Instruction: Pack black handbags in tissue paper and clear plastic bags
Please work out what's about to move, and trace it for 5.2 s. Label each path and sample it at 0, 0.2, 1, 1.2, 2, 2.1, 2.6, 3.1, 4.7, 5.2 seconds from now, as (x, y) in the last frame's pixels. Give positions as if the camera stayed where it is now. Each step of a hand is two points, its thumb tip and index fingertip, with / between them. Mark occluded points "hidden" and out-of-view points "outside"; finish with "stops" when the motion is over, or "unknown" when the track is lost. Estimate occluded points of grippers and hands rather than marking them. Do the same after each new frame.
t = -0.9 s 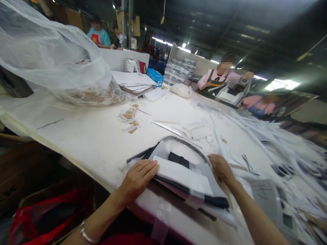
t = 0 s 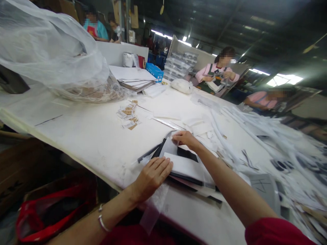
black handbag wrapped in white tissue: (180, 167) (182, 169) (184, 169) (183, 169) (183, 171) (183, 172) (187, 169) (188, 172) hidden hidden
right hand: (172, 137)/(173, 139) (176, 132)/(175, 133) (181, 140)/(180, 142) (183, 138)/(182, 139) (180, 166)/(176, 162) (180, 163)/(181, 159) (178, 154)/(179, 156) (163, 194)/(165, 204) unknown

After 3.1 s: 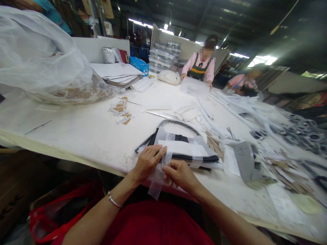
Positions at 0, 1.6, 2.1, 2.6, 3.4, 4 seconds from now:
translucent wrapping strip: (159, 177) hidden hidden (158, 180) (166, 160) (167, 158)

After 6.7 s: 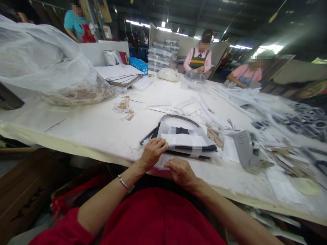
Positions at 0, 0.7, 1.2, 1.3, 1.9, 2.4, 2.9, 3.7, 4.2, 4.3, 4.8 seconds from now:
translucent wrapping strip: (162, 162) (167, 141) (171, 140) (171, 141) (173, 140) (170, 139) (172, 138) (174, 138) stops
piece of clear tape: hidden hidden hidden hidden hidden hidden hidden hidden (262, 152) (261, 153) (266, 167)
left hand: (163, 148)/(168, 145) (170, 148)/(167, 145) (169, 142)/(168, 144) (169, 142)/(168, 144) (176, 149)/(177, 144) (177, 153)/(180, 145) (176, 154)/(180, 146) (176, 151)/(182, 145) stops
right hand: (170, 166)/(164, 168) (169, 136)/(171, 140) (173, 136)/(174, 140) (173, 135)/(174, 140) (172, 138)/(175, 142) (191, 149)/(187, 136) (192, 150)/(190, 135) (209, 158)/(208, 141) (263, 151)/(262, 156) (263, 150)/(264, 154) (267, 166)/(269, 171)

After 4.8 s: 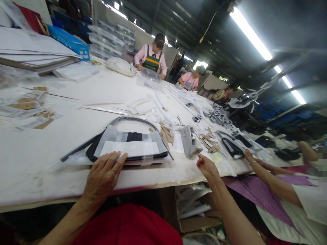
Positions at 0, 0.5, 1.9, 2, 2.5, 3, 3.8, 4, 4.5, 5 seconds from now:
black handbag wrapped in white tissue: (131, 146) (130, 150) (126, 153) (126, 152) (127, 150) (128, 149) (132, 148) stops
translucent wrapping strip: (118, 146) (114, 149) (111, 151) (111, 151) (113, 148) (112, 147) (114, 147) stops
piece of clear tape: (197, 155) (148, 148) (104, 147) (105, 147) (114, 143) (116, 141) hidden hidden hidden hidden
left hand: (120, 163)/(126, 154) (118, 166)/(126, 156) (118, 167)/(125, 157) (117, 167)/(125, 157) (118, 166)/(125, 156) (120, 166)/(124, 155) (124, 151)/(125, 138) (124, 150)/(124, 138) (152, 166)/(157, 147) (148, 158)/(156, 146)
right hand: (198, 153)/(200, 157) (155, 146)/(161, 151) (118, 152)/(122, 146) (118, 154)/(122, 145) (120, 146)/(124, 136) (139, 144)/(138, 133) (145, 156)/(145, 141) (150, 150)/(149, 138) (161, 164)/(166, 145) (158, 158)/(159, 150)

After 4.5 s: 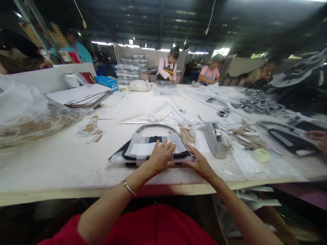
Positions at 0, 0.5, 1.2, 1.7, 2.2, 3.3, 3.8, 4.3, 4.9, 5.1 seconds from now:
black handbag wrapped in white tissue: (154, 148) (154, 148) (154, 150) (152, 149) (150, 151) (149, 156) stops
translucent wrapping strip: (142, 148) (142, 148) (143, 153) (142, 153) (140, 156) (139, 162) stops
small brown hang tag with string: hidden hidden hidden hidden hidden (96, 135) (85, 131) (78, 140) (92, 197) (99, 213)
left hand: (174, 165)/(176, 146) (170, 158)/(175, 146) (127, 160)/(129, 147) (123, 165)/(122, 152) (121, 166)/(126, 156) (100, 133)/(97, 135) (83, 120)/(83, 124) (75, 119)/(73, 123) (81, 167)/(93, 168) (102, 202)/(116, 175)
right hand: (184, 163)/(186, 144) (180, 158)/(180, 150) (180, 158)/(180, 151) (179, 158)/(180, 152) (178, 161)/(179, 156) unknown

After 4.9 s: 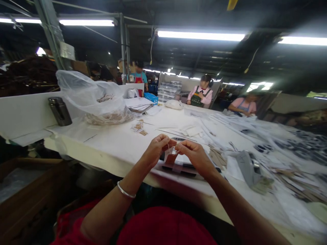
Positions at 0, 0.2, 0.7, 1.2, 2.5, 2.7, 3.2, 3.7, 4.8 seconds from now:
black handbag wrapped in white tissue: (184, 160) (184, 160) (184, 160) (184, 160) (182, 163) (181, 162) (178, 156) stops
small brown hang tag with string: (171, 157) (174, 167) (173, 192) (176, 158) (178, 144) (178, 144) (169, 139) (165, 140) (163, 141)
left hand: (172, 138)/(170, 144) (181, 159)/(179, 153) (185, 178)/(184, 181) (175, 150)/(177, 153) (164, 145)/(166, 145) (163, 145)/(165, 146) (162, 139)/(162, 141) stops
right hand: (177, 144)/(176, 149) (178, 149)/(177, 155) (194, 164)/(189, 162) (183, 139)/(180, 140) (169, 145)/(171, 146) (168, 144)/(170, 145) (171, 136)/(169, 138) (165, 137)/(167, 140) (167, 141)/(167, 141)

